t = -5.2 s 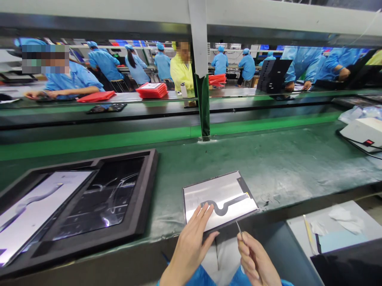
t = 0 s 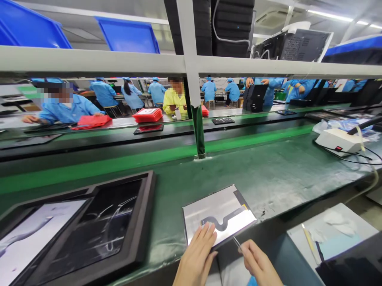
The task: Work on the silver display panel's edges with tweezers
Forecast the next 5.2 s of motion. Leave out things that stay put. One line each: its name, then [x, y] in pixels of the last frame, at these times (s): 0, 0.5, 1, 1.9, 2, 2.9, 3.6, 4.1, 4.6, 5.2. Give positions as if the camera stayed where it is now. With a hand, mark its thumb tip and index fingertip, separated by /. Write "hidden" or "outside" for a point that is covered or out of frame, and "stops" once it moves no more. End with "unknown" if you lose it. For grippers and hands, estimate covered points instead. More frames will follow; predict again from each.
metal tweezers: [238, 244] [241, 247] [240, 247] [239, 246] [239, 246] [241, 243] [245, 241] [248, 240] [251, 239] [253, 237]
left hand: [211, 249]/[219, 233] [211, 249]/[218, 234] [211, 249]/[218, 233] [209, 247]/[213, 226] [209, 247]/[213, 226] [210, 248]/[220, 230] stops
right hand: [244, 245]/[240, 258] [241, 252]/[238, 253] [243, 253]/[238, 254] [241, 247]/[237, 258] [242, 246]/[237, 258] [244, 244]/[240, 256] [247, 242]/[244, 253] [250, 241]/[246, 251] [252, 239]/[249, 250] [254, 238]/[252, 249]

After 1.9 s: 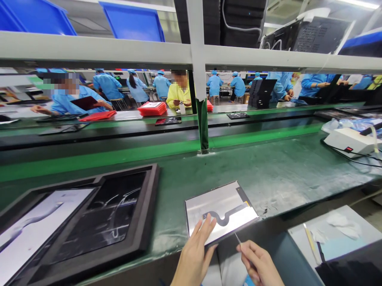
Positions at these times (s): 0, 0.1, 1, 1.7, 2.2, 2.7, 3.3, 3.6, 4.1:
metal tweezers: [239, 241] [239, 241] [242, 239] [246, 237] [249, 236] [252, 235] [254, 233] [257, 232] [259, 231]
left hand: [210, 240]/[214, 220] [210, 240]/[215, 220] [211, 241]/[221, 225] stops
right hand: [242, 243]/[237, 253] [242, 242]/[237, 252] [245, 240]/[240, 250] [248, 238]/[245, 248] [251, 237]/[246, 246] [253, 236]/[249, 246] [255, 235]/[252, 245] [257, 234]/[253, 242] [260, 231]/[256, 240]

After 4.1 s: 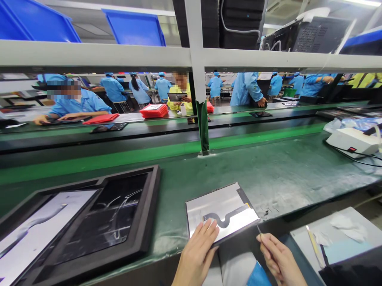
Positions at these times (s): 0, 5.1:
left hand: [212, 243]/[220, 228] [225, 225]/[222, 232]

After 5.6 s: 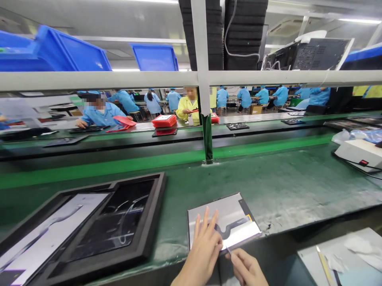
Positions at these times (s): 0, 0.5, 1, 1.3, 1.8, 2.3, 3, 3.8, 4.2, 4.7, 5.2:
metal tweezers: [230, 253] [231, 256] [231, 256] [232, 254] [235, 253] [238, 252] [242, 249] [246, 245] [248, 244] [249, 242] [252, 242]
left hand: [213, 240]/[219, 248] [220, 237]/[224, 243] [219, 250]/[222, 236] [208, 263]/[208, 235] [208, 262]/[208, 235] [208, 260]/[209, 233] [207, 257]/[209, 231] unknown
right hand: [234, 253]/[227, 264] [232, 258]/[233, 269] [235, 256]/[228, 265] [236, 255]/[229, 265] [238, 254]/[232, 265] [241, 251]/[234, 262] [245, 248]/[238, 259] [248, 245]/[243, 256] [250, 243]/[245, 255] [252, 243]/[246, 252] [254, 242]/[249, 252]

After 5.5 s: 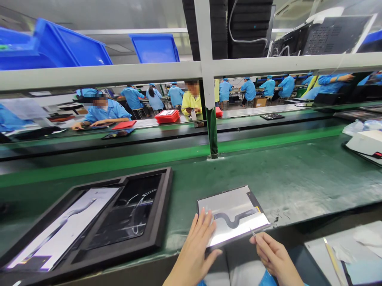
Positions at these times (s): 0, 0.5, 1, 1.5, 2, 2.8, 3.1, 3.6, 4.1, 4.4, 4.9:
metal tweezers: [254, 236] [245, 239] [237, 247] [235, 249] [234, 247] [236, 247] [236, 247] [249, 238] [252, 239] [259, 236] [282, 239]
left hand: [218, 245]/[220, 223] [226, 236]/[229, 242] [228, 231]/[231, 236] [224, 240]/[231, 246] [221, 234]/[227, 241] [212, 250]/[212, 227] [212, 249]/[212, 227] [211, 248]/[211, 226] [240, 236]/[240, 231] [251, 225]/[254, 231] [262, 204]/[268, 210]
right hand: [257, 235]/[250, 245] [245, 239]/[248, 255] [238, 247]/[240, 263] [239, 250]/[236, 260] [239, 247]/[235, 257] [239, 251]/[231, 261] [240, 249]/[232, 261] [252, 241]/[246, 252] [254, 244]/[249, 248] [266, 242]/[255, 247] [287, 244]/[276, 252]

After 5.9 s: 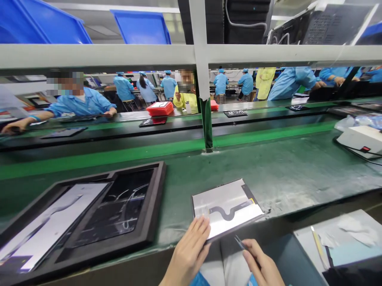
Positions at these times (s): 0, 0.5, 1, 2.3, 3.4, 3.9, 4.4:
left hand: [206, 240]/[214, 226] [216, 247]/[222, 239] stops
right hand: [244, 250]/[241, 248] [242, 253]/[241, 257] [244, 252]/[242, 256] [242, 245]/[239, 259] [245, 244]/[244, 256] [241, 252]/[240, 257] [241, 251]/[241, 260]

